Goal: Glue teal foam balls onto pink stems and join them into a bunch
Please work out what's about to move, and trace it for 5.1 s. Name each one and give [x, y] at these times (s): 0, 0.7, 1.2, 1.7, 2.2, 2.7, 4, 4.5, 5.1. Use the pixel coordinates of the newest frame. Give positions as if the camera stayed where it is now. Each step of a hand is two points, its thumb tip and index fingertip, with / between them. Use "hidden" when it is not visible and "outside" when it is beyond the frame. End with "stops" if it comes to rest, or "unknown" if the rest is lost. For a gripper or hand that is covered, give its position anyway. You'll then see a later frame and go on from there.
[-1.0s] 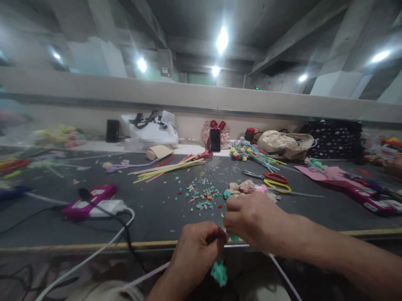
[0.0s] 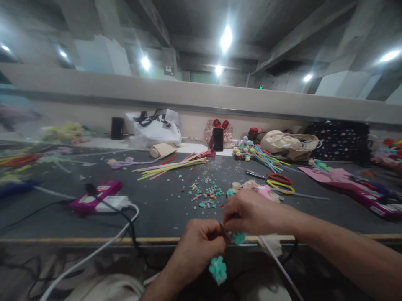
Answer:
pink stem bunch with two teal foam balls: [225, 250] [211, 222] [204, 218] [208, 217] [210, 221] [218, 229] [226, 242] [222, 225] [215, 225]
left hand: [224, 243]/[227, 252] [216, 211]/[213, 219] [211, 209]/[212, 213] [211, 206]/[212, 211] [213, 208]/[212, 214] [217, 215]/[222, 219] [228, 226]/[222, 231] [218, 215]/[216, 219] [214, 209]/[210, 211]
right hand: [232, 227]/[231, 232] [222, 223]/[222, 239] [218, 216]/[213, 225] [212, 206]/[215, 209] [216, 209]/[221, 217] [217, 213]/[225, 221] [239, 227]/[239, 231] [231, 226]/[232, 237] [213, 266]/[216, 254]

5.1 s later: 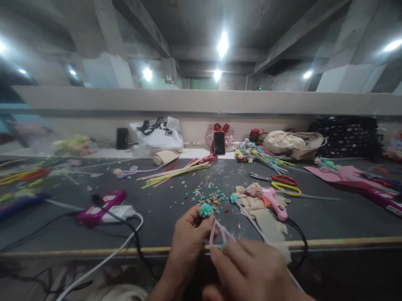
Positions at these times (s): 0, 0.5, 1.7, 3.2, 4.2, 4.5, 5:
pink stem bunch with two teal foam balls: [218, 232] [226, 245] [229, 248] [230, 233] [236, 237] [239, 239] [243, 250]
left hand: [217, 215]/[213, 218] [227, 233]/[224, 234] [233, 234]/[225, 233] [232, 228]/[234, 226] [236, 228]/[229, 238] [231, 235]/[232, 242] [238, 245]/[238, 253]
right hand: [216, 276]/[220, 263] [215, 268]/[213, 262] [235, 248]/[233, 253] [229, 226]/[234, 235] [245, 238]/[242, 249] [250, 249]/[249, 254] [237, 223]/[239, 228]

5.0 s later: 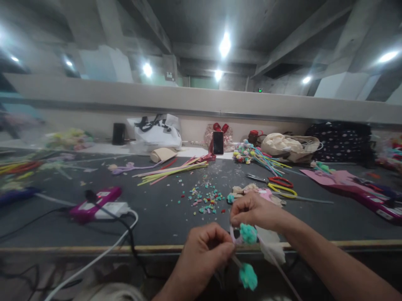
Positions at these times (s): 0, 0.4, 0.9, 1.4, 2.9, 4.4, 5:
pink stem bunch with two teal foam balls: [239, 251] [226, 233] [223, 233] [230, 241] [221, 228] [224, 236] [215, 221]
left hand: [234, 246]/[233, 253] [223, 225]/[221, 233] [222, 228]/[221, 233] [227, 232]/[223, 242] [215, 217]/[220, 223] [228, 229]/[220, 235] [215, 216]/[212, 225]
right hand: [233, 223]/[235, 229] [234, 243]/[233, 253] [227, 252]/[226, 263] [226, 233]/[225, 231] [224, 223]/[220, 222] [233, 222]/[231, 223] [225, 233]/[224, 236]

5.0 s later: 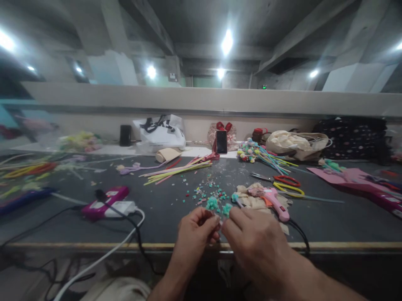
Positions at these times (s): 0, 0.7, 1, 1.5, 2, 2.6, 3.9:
pink stem bunch with two teal foam balls: [219, 221] [218, 224] [216, 227] [230, 238] [227, 237] [227, 234] [227, 225]
left hand: [219, 216]/[216, 224] [220, 215]/[215, 220] [218, 212]/[215, 221] [232, 228]/[229, 226] [231, 226]/[226, 226] [229, 223]/[226, 222] [230, 221]/[230, 225]
right hand: [230, 232]/[228, 236] [220, 242]/[212, 237] [225, 271]/[220, 249] [225, 245]/[217, 258] [226, 242]/[229, 248] [232, 233]/[233, 245] [230, 226]/[237, 242]

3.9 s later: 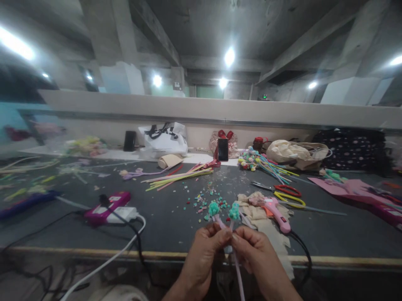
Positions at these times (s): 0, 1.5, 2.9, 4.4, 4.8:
pink stem bunch with two teal foam balls: [228, 234] [239, 258] [229, 235] [231, 246] [228, 264]
left hand: [231, 229]/[231, 234] [231, 238]/[237, 247] [230, 230]/[229, 233] [234, 248]/[234, 255] [233, 266]/[233, 270]
right hand: [231, 235]/[238, 252] [253, 264]/[255, 267] [228, 233]/[236, 245] [231, 251]/[233, 261] [238, 277]/[230, 263]

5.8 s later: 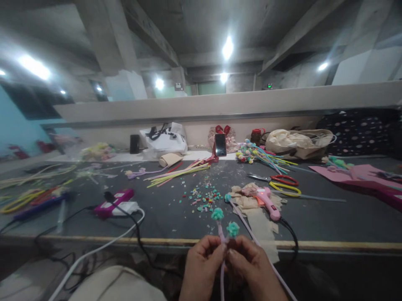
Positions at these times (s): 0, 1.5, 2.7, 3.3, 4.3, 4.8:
pink stem bunch with two teal foam balls: [224, 241] [278, 237] [232, 201] [219, 208] [213, 219] [210, 226]
pink stem with one teal foam ball: [252, 235] [232, 232] [201, 236] [218, 227] [213, 231] [217, 239]
left hand: [229, 245]/[228, 249] [232, 201]/[234, 210] [211, 234]/[206, 228] [214, 216]/[212, 218] [208, 228]/[210, 224] [213, 230]/[214, 231]
right hand: [227, 252]/[227, 256] [272, 244]/[273, 255] [232, 204]/[232, 212] [216, 217]/[213, 215] [213, 225]/[212, 230] [212, 230]/[220, 235]

